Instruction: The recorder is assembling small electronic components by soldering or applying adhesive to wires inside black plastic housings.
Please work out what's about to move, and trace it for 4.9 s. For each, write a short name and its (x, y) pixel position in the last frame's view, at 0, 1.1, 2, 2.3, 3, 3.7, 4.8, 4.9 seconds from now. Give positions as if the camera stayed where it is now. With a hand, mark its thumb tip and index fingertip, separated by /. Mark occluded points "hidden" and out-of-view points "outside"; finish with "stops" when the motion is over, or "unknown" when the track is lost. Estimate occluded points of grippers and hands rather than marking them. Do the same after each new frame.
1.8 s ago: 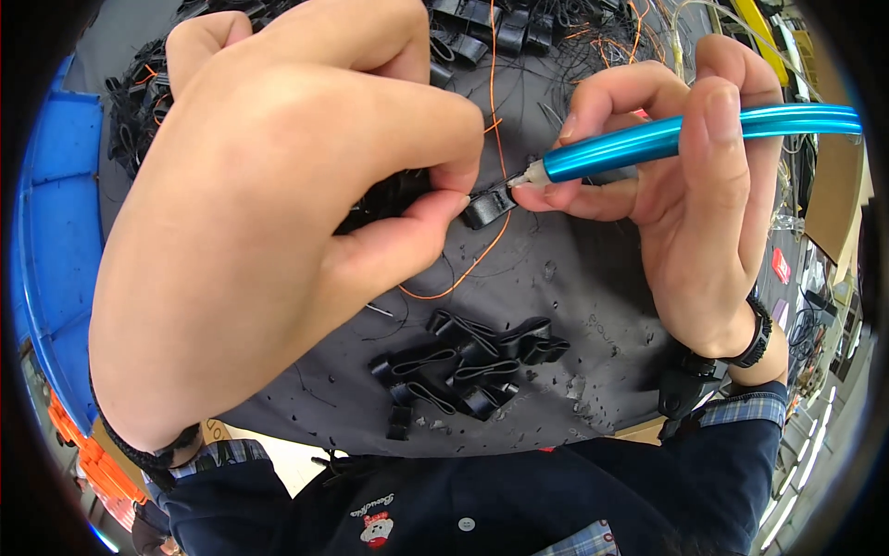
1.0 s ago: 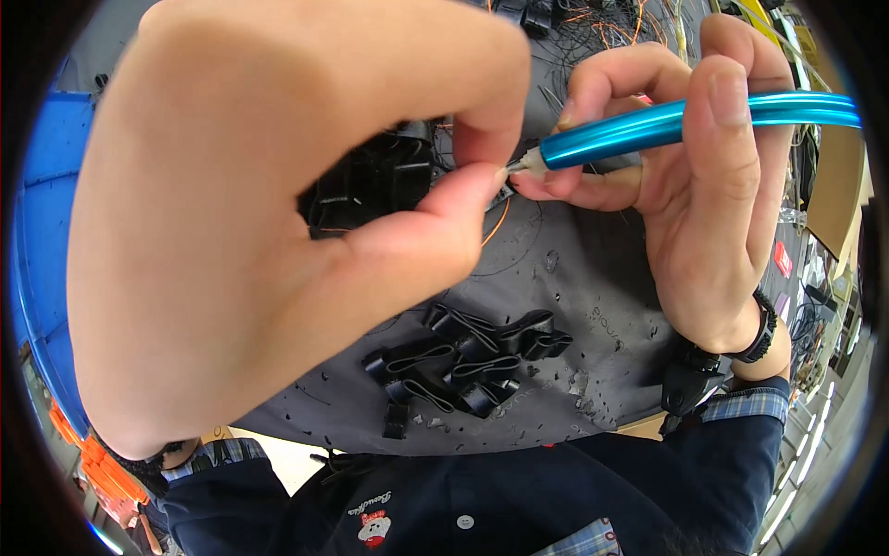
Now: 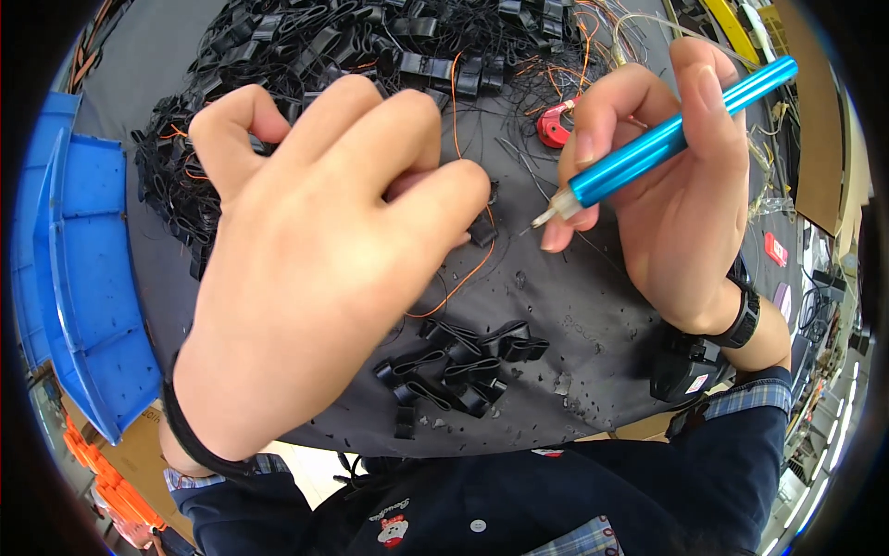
blue metallic pen tool: (664, 140) (607, 162) (623, 154) (645, 159) (656, 137) (654, 140) (659, 131) (673, 129)
black plastic loop piece: hidden hidden hidden hidden hidden hidden (432, 189) (483, 228)
left hand: (419, 234)/(427, 215) (377, 222)/(386, 194) (329, 194)/(330, 170) (394, 245)/(429, 191) (375, 305)/(373, 256) (324, 161)/(310, 127) (392, 215)/(405, 181) (435, 249)/(458, 223)
right hand: (712, 64)/(659, 76) (656, 76)/(611, 113) (668, 62)/(614, 104) (692, 55)/(646, 94) (675, 51)/(652, 85) (675, 51)/(648, 87) (676, 62)/(644, 72) (698, 47)/(673, 90)

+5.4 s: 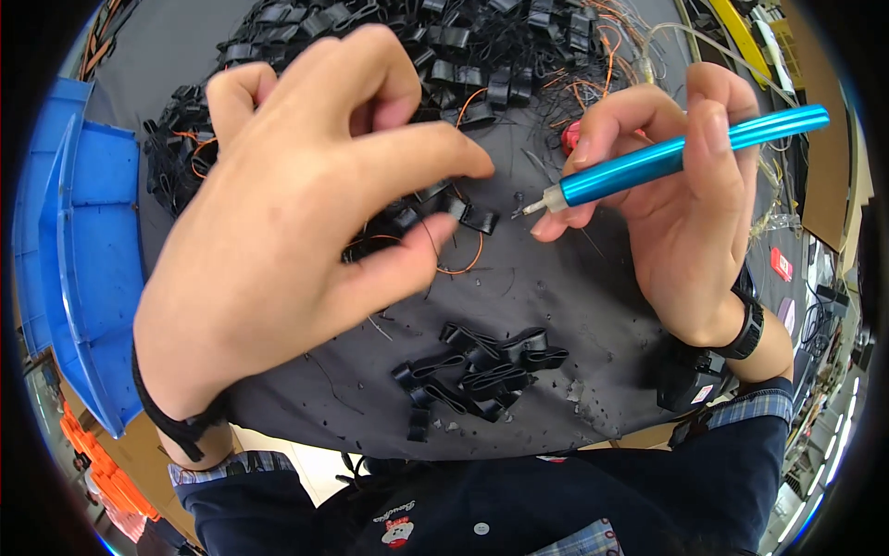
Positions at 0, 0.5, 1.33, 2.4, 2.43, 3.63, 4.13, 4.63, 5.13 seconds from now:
blue metallic pen tool: (670, 157) (634, 148) (616, 150) (620, 149) (620, 149) (667, 153) (627, 163) (619, 164) (616, 163)
left hand: (394, 240)/(446, 172) (415, 224)/(427, 190) (393, 214)/(408, 189) (402, 220)/(412, 188) (398, 222)/(410, 189) (431, 259)/(429, 203) (396, 230)/(401, 195) (385, 265)/(381, 222) (395, 272)/(388, 226)
right hand: (728, 85)/(676, 91) (686, 77)/(636, 103) (660, 70)/(618, 100) (659, 72)/(618, 93) (658, 70)/(617, 96) (705, 81)/(661, 94) (653, 104)/(619, 98) (655, 92)/(609, 98) (646, 104)/(603, 104)

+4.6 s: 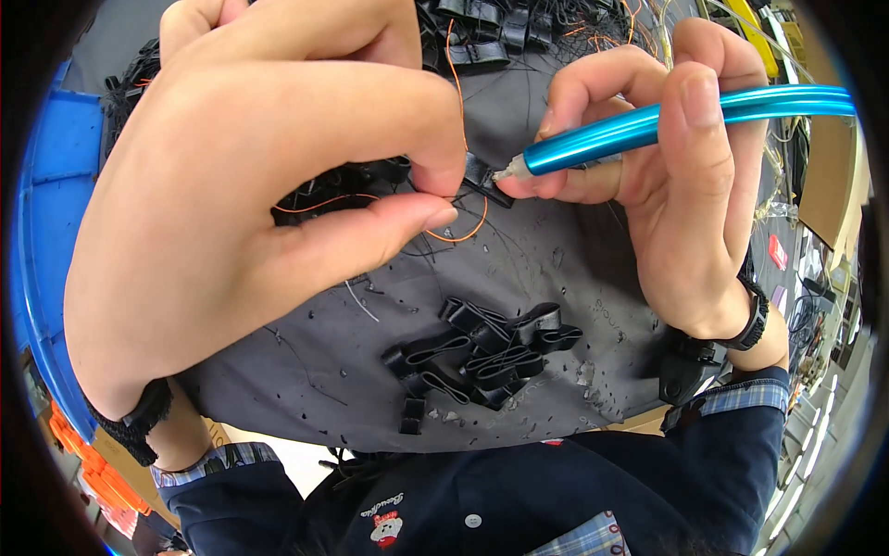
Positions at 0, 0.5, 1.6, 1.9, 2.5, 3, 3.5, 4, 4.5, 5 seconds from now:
blue metallic pen tool: (658, 124) (654, 122) (682, 108) (706, 117) (703, 108) (730, 119) (682, 145) (664, 127) (656, 128) (680, 116)
black plastic loop piece: (486, 179) (487, 178) (490, 184) (501, 186) (506, 348) stops
black plastic loop piece: hidden hidden hidden hidden (439, 70) (488, 221) (478, 203) (488, 195) (498, 193) (502, 196)
thin orange wire: (472, 234) (472, 234) (448, 181) (448, 189) (447, 201) stops
left hand: (369, 233)/(366, 177) (381, 240)/(374, 181) (279, 115)/(270, 91) (429, 229)/(468, 177) (376, 57)/(345, 35) (483, 258)/(484, 212) (425, 213)/(456, 170) (398, 192)/(415, 164) (397, 197)/(421, 165) (430, 217)/(451, 159)
right hand: (712, 50)/(645, 53) (701, 61)/(637, 58) (729, 28)/(670, 48) (742, 40)/(703, 70) (728, 39)/(689, 54) (760, 36)/(725, 63) (766, 105)/(693, 70) (726, 59)/(658, 44) (722, 54)/(656, 53) (741, 44)/(677, 71)

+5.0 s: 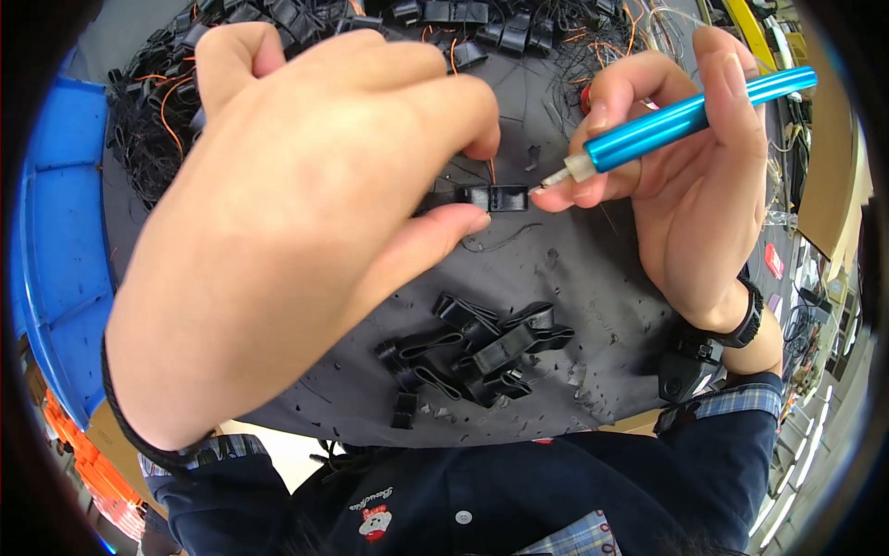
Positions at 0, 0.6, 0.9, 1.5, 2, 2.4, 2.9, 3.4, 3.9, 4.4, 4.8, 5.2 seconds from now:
blue metallic pen tool: (672, 124) (689, 149) (667, 135) (651, 136) (644, 136) (644, 135) (644, 139) (646, 138) (691, 130) (700, 130) (699, 125) (719, 147)
black plastic loop piece: (496, 199) (474, 194) (477, 188) (472, 191) (474, 188) (472, 187) (478, 191) (480, 189) (485, 194) hidden hidden hidden
black plastic loop piece: hidden hidden hidden hidden hidden hidden hidden hidden hidden hidden (506, 172) (505, 191)
thin orange wire: (493, 172) (493, 172) (493, 172) (493, 172) (493, 172) (493, 172) (493, 172) (493, 172) (493, 172) (493, 172) (505, 173) (497, 246)
left hand: (424, 219)/(446, 163) (406, 221)/(418, 177) (403, 210)/(421, 155) (381, 251)/(375, 216) (366, 260)/(370, 223) (374, 223)/(390, 178) (367, 238)/(383, 214) (364, 242)/(376, 211) (376, 183)/(388, 121) (427, 152)/(445, 51) (437, 186)/(460, 148) (439, 234)/(476, 174)
right hand: (736, 53)/(671, 79) (780, 92)/(704, 98) (737, 72)/(674, 82) (724, 71)/(653, 56) (715, 62)/(648, 51) (723, 67)/(648, 51) (723, 76)/(649, 44) (723, 75)/(651, 45) (746, 46)/(684, 65) (724, 61)/(684, 67) (730, 44)/(698, 76) (759, 96)/(705, 78)

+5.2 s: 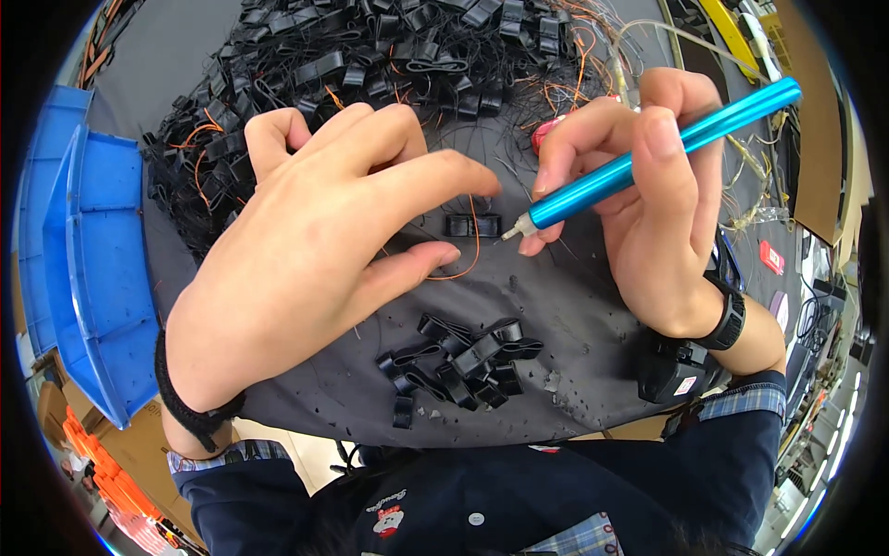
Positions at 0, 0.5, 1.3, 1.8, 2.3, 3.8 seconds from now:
blue metallic pen tool: (642, 163) (604, 154) (589, 152) (590, 153) (590, 148) (606, 158)
thin orange wire: (468, 270) (469, 246) (461, 241) (463, 241) (464, 238) (446, 252)
left hand: (423, 262)/(445, 214) (423, 225)/(420, 203) (382, 236)/(391, 206) (380, 234)/(392, 202) (380, 224)/(392, 195) (408, 237)/(411, 183)
right hand: (671, 104)/(630, 99) (640, 83)/(608, 103) (641, 72)/(604, 99) (646, 78)/(610, 106) (635, 83)/(604, 116) (646, 98)/(616, 99)

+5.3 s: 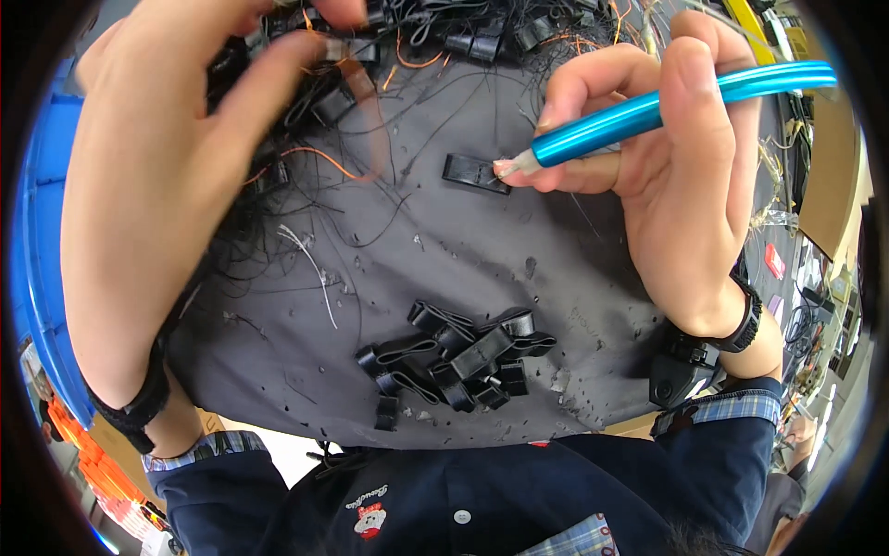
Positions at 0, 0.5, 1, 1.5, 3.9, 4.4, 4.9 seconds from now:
blue metallic pen tool: (656, 110) (702, 132) (699, 121) (726, 142) (632, 80) (631, 81) (646, 76)
black plastic loop piece: (478, 174) (483, 298) hidden hidden hidden hidden hidden
black plastic loop piece: hidden hidden (308, 5) (451, 233) (453, 169) (451, 172) (457, 166)
thin orange wire: (364, 178) (314, 169) (265, 162) hidden hidden hidden hidden
left hand: (301, 61)/(333, 12) (414, 320)/(438, 281) (258, 39)/(255, 5) (387, 250)/(405, 223) (388, 167)/(391, 126) (402, 162)/(405, 122) (387, 162)/(397, 119)
right hand: (707, 35)/(656, 54) (742, 49)/(695, 67) (718, 44)/(679, 61) (754, 70)/(707, 71) (712, 65)/(641, 58) (712, 75)/(650, 72) (696, 56)/(628, 54)

